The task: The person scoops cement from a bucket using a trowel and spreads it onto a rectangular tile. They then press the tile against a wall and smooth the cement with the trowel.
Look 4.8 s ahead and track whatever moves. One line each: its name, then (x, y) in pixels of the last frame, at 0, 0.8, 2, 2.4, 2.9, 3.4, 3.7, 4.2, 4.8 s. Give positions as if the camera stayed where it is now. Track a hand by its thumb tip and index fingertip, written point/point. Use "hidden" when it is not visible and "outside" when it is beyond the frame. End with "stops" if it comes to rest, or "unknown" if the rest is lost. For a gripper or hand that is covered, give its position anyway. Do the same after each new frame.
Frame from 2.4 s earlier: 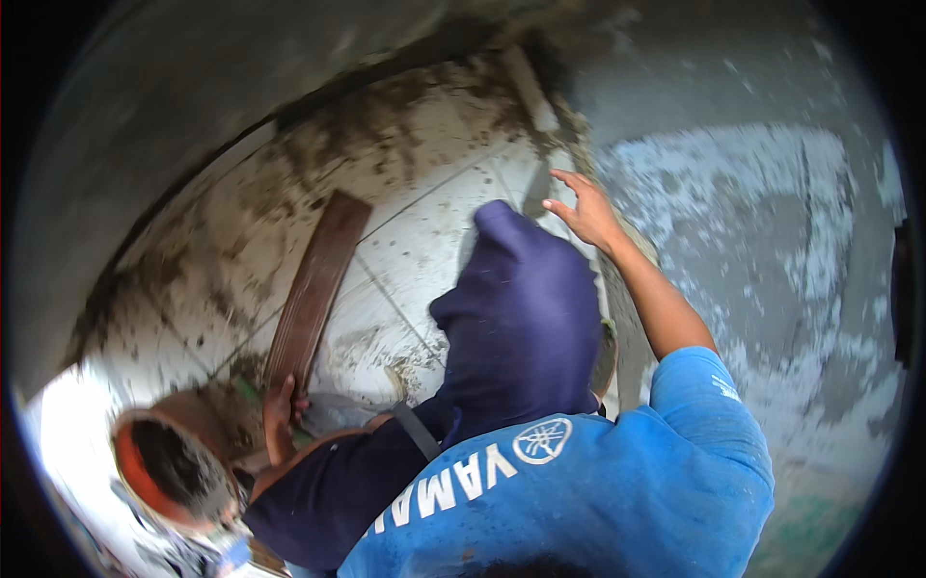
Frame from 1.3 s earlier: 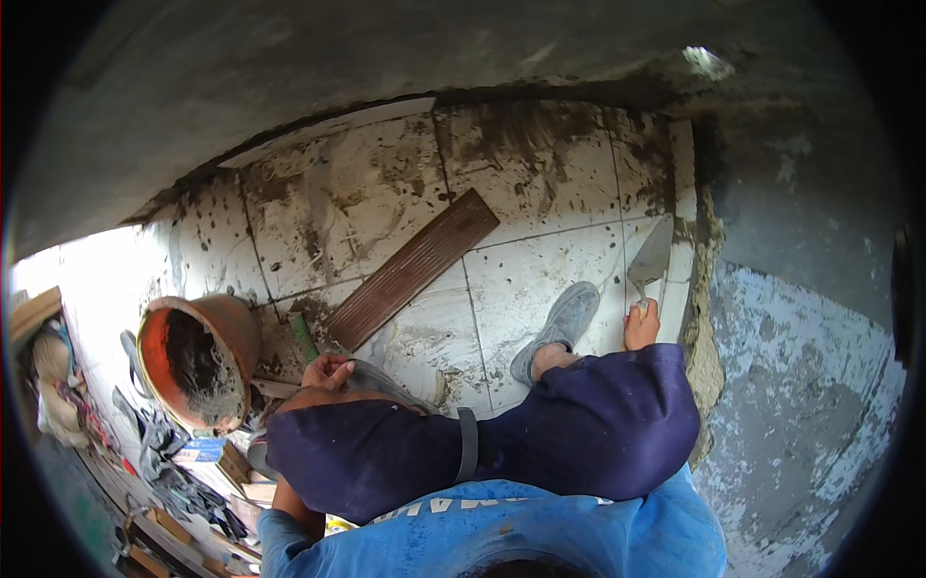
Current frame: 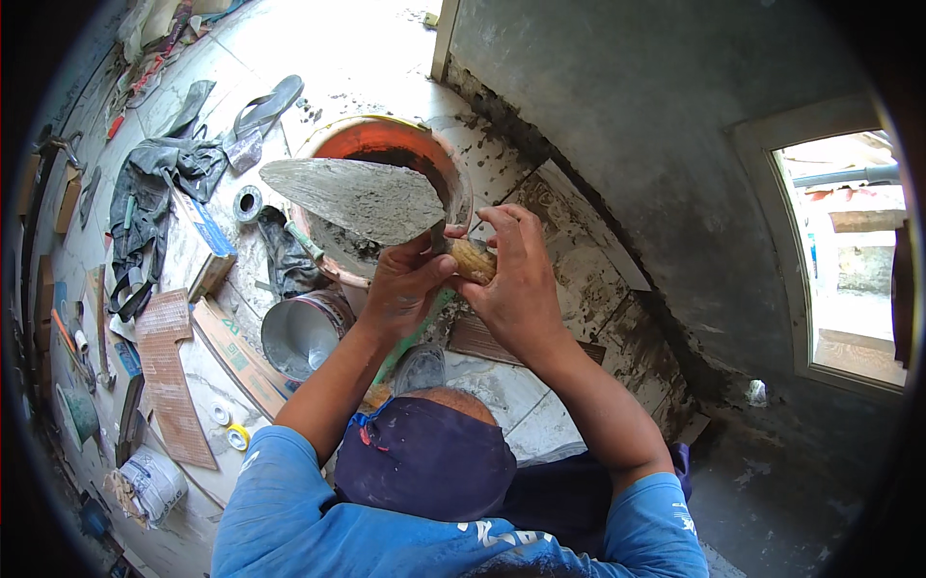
pointed steel trowel with wooden handle: (379, 207) (309, 197) (251, 215) (623, 219) (609, 323) (565, 316) (687, 262) (520, 142) (436, 209)
long brown rectangular tile: (499, 342) (499, 342) (499, 342) (499, 342) (533, 353) (523, 349) (530, 278) (294, 212) (317, 249)
left hand: (452, 265)/(458, 224) (372, 225)/(373, 199) (309, 239)/(313, 217) (559, 301)/(556, 259) (470, 355)/(492, 318) (475, 316)/(518, 305) (459, 195)/(514, 156) (286, 200)/(299, 187) (288, 228)/(298, 219)
right hand: (457, 272)/(477, 220) (434, 263)/(438, 228) (511, 275)/(526, 231) (590, 309)/(595, 285) (611, 378)/(616, 360) (585, 384)/(595, 363) (599, 365)/(616, 345) (537, 235)/(550, 216) (489, 188)/(505, 185)

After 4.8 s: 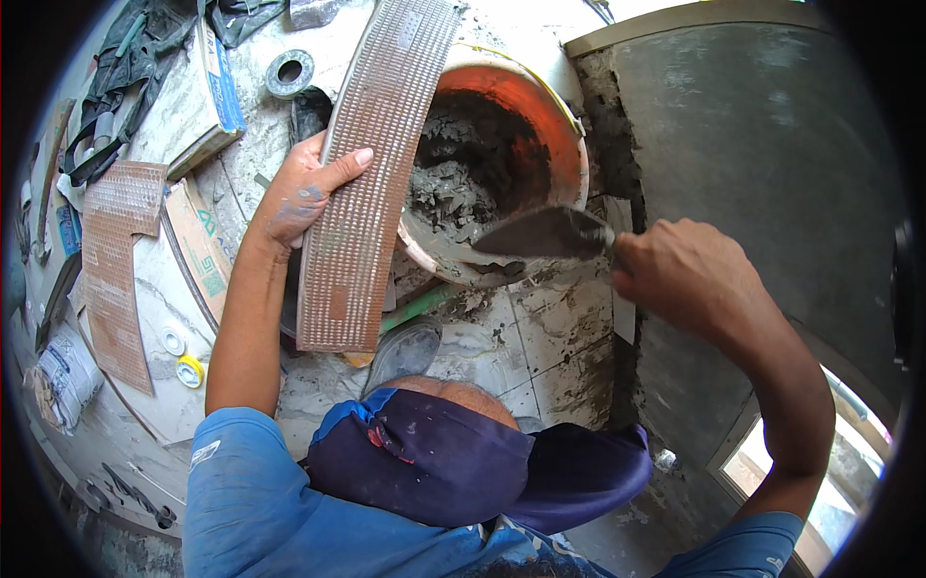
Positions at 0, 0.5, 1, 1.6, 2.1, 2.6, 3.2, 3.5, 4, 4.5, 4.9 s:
pointed steel trowel with wooden handle: (561, 234) (512, 228) (499, 226) (620, 191) (574, 214) (583, 160) (639, 218) (620, 223) (605, 252) (587, 273) (578, 288)
long brown rectangular tile: (372, 181) (378, 174) (385, 166) (469, 251) (469, 279) (457, 290) (410, 272) (408, 285) (406, 280) (414, 289) (414, 285)
left hand: (369, 154)/(376, 141) (377, 142)/(382, 135) (384, 137)/(385, 130) (448, 258)/(451, 215) (453, 282)/(450, 244) (433, 312)/(435, 264) (398, 306)/(397, 260) (398, 317)/(402, 272) (385, 305)/(398, 265) (415, 311)/(415, 262) (410, 299)/(416, 257)
right hand: (639, 268)/(648, 269) (581, 250)/(586, 249) (565, 251)/(572, 250) (602, 253)/(623, 235) (588, 255)/(606, 239) (569, 219)/(601, 200) (671, 334)/(680, 294) (681, 308)/(676, 283) (664, 339)/(652, 314) (653, 349)/(637, 337) (645, 358)/(631, 334)

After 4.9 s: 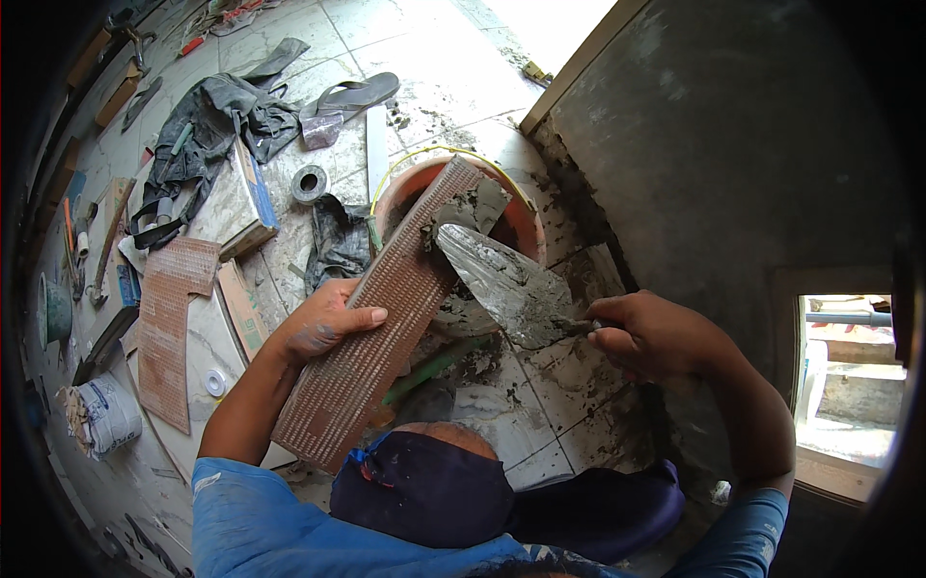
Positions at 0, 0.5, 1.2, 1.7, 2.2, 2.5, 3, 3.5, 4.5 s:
pointed steel trowel with wooden handle: (521, 295) (518, 304) (543, 255) (554, 225) (547, 321) (534, 270) (526, 314) (472, 262) (500, 263)
long brown rectangular tile: (391, 308) (392, 309) (386, 308) (383, 316) (388, 310) (396, 297) (372, 273) (375, 268) (389, 282)
left hand: (386, 314)/(398, 297) (386, 311)/(399, 295) (380, 315)/(391, 301) (373, 334)/(389, 313) (373, 318)/(390, 300) (378, 290)/(396, 287) (347, 237)/(375, 255) (353, 237)/(376, 249) (366, 218)/(403, 227)
right hand: (596, 337)/(591, 330) (584, 350)/(581, 336) (638, 307)/(633, 283) (637, 273)/(641, 262) (619, 361)/(621, 363) (607, 328)/(594, 337) (597, 353)/(599, 341) (509, 288)/(513, 292) (526, 307)/(535, 288)

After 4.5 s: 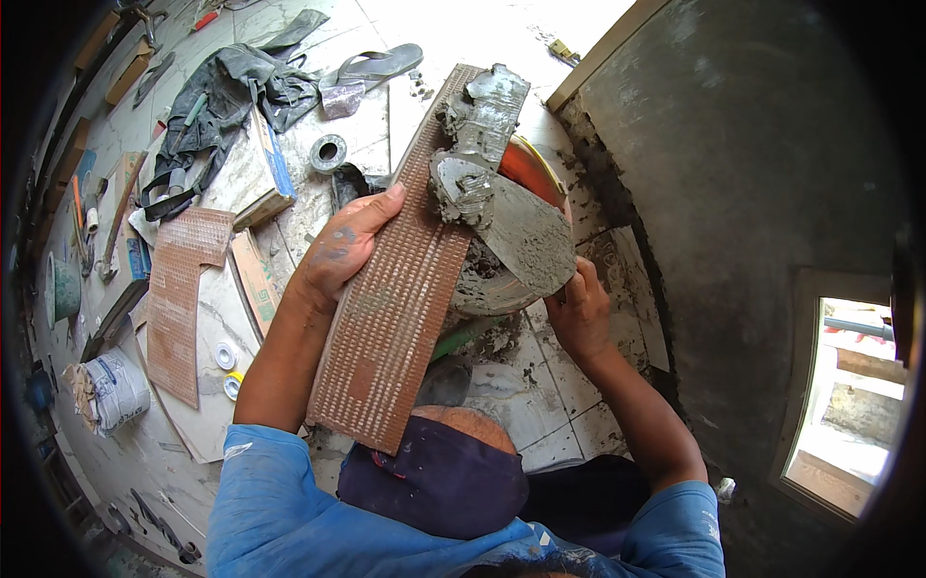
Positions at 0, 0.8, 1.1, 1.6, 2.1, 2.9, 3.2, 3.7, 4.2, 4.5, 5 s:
pointed steel trowel with wooden handle: (527, 238) (517, 286) (517, 218) (515, 270) (511, 247) (496, 265) (522, 272) (515, 248) (569, 279) (513, 267) (510, 230)
long brown rectangular tile: (414, 253) (386, 227) (388, 228) (396, 235) (427, 241) (397, 224) (393, 224) (421, 222) (413, 226) (419, 221) (382, 222)
left hand: (392, 185)/(431, 196) (356, 179)/(395, 186) (367, 192)/(395, 199) (373, 200)/(401, 208) (396, 165)/(438, 174) (371, 193)/(397, 200) (368, 192)/(395, 196) (389, 156)/(425, 165) (382, 158)/(415, 163) (384, 159)/(415, 164) (357, 183)/(379, 188)
right hand: (551, 286)/(562, 267) (576, 314)/(593, 328) (559, 245)/(569, 249) (573, 282)/(586, 278) (545, 291)/(556, 271) (541, 276)/(541, 273) (582, 289)/(592, 293) (545, 302)/(553, 276) (602, 304)/(606, 284) (570, 283)/(572, 263) (567, 271)/(568, 265)

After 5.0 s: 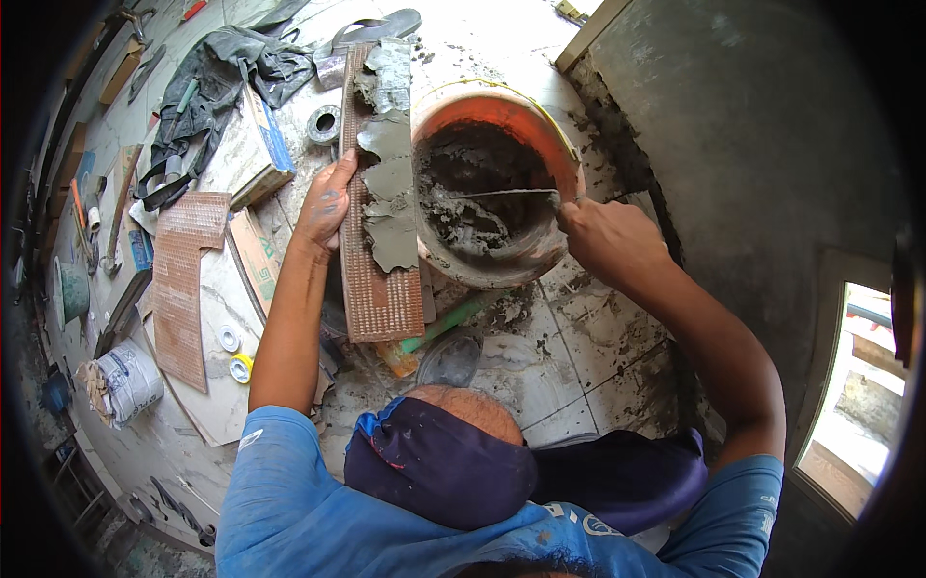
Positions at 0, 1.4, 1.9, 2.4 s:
pointed steel trowel with wooden handle: (518, 194) (576, 246) (554, 236) (502, 241)
long brown rectangular tile: (380, 191) (418, 179) (359, 174) (385, 196)
left hand: (351, 152)/(376, 155) (378, 110)/(410, 114) (319, 118)/(350, 116) (353, 161)/(376, 165)
right hand: (581, 237)/(582, 231) (620, 282)/(624, 257) (618, 284)/(615, 265) (572, 281)/(576, 271)

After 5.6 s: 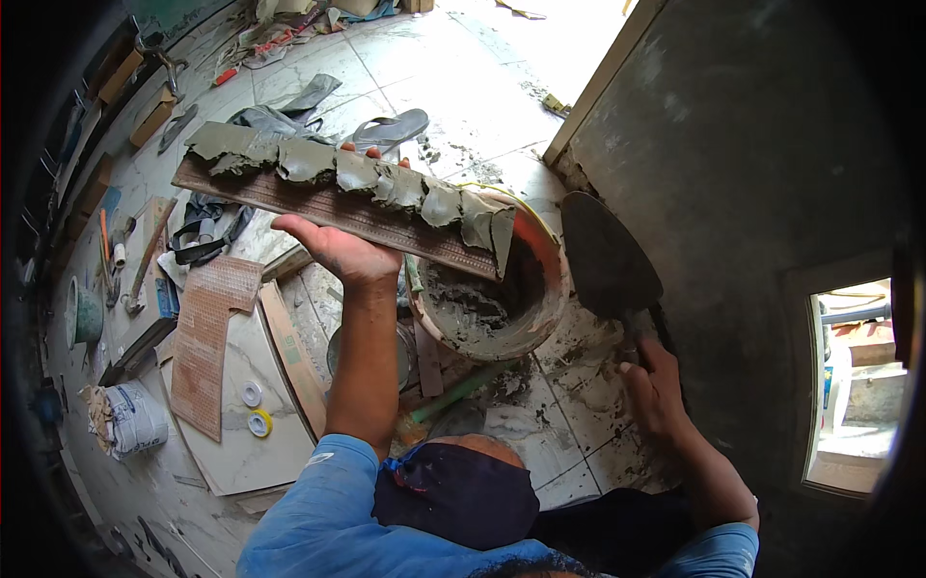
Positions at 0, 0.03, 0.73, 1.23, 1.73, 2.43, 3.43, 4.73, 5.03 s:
pointed steel trowel with wooden handle: (611, 267) (594, 268) (527, 353) (515, 322) (516, 319) (499, 322) (514, 312) (481, 343) (479, 311)
long brown rectangular tile: (344, 199) (342, 197) (344, 206) (346, 213) (344, 204) (340, 217) (350, 207) (354, 237) (361, 237)
right hand: (618, 370)/(627, 365) (623, 364)/(631, 364) (584, 396)/(597, 424) (560, 390)/(570, 403) (573, 377)/(591, 402) (568, 381)/(585, 401) (576, 381)/(592, 411) (538, 392)/(557, 416) (553, 381)/(570, 410)

